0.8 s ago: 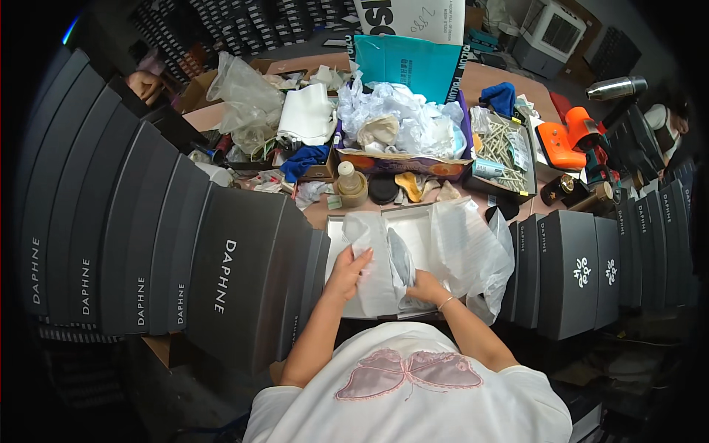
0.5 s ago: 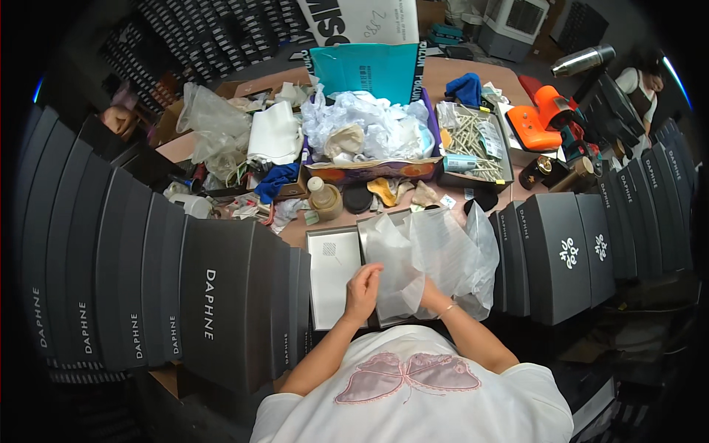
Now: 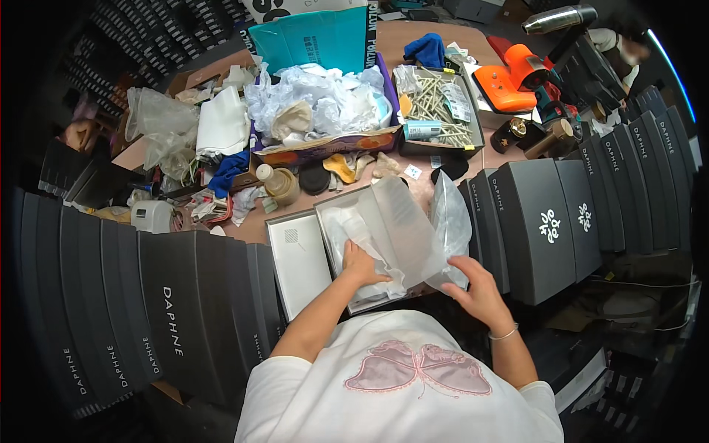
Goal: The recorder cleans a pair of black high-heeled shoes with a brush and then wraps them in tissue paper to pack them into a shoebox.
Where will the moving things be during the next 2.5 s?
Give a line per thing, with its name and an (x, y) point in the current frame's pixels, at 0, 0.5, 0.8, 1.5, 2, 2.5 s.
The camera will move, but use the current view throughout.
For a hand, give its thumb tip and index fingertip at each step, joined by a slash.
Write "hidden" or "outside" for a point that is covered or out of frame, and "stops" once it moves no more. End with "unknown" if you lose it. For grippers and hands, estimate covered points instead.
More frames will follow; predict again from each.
second shoe in translucent bag: (450, 227) (449, 234) (450, 232) (407, 231) (362, 248) (358, 245)
white tissue paper sheet: (358, 245) (348, 249) (335, 239) (350, 238) hidden hidden
translucent tissue paper flap: (404, 229) (401, 234) (364, 253) (424, 264) (411, 241) (401, 240)
left hand: (391, 278)/(372, 254) (370, 278)/(356, 246) (379, 266)/(381, 254) (389, 275)/(391, 243) (350, 235)/(325, 223) (380, 260)/(352, 246)
right hand: (445, 280)/(453, 251) (442, 244)/(445, 209) (451, 265)/(447, 241) (383, 338)/(368, 335) (372, 287)/(385, 249) (401, 294)/(398, 287)

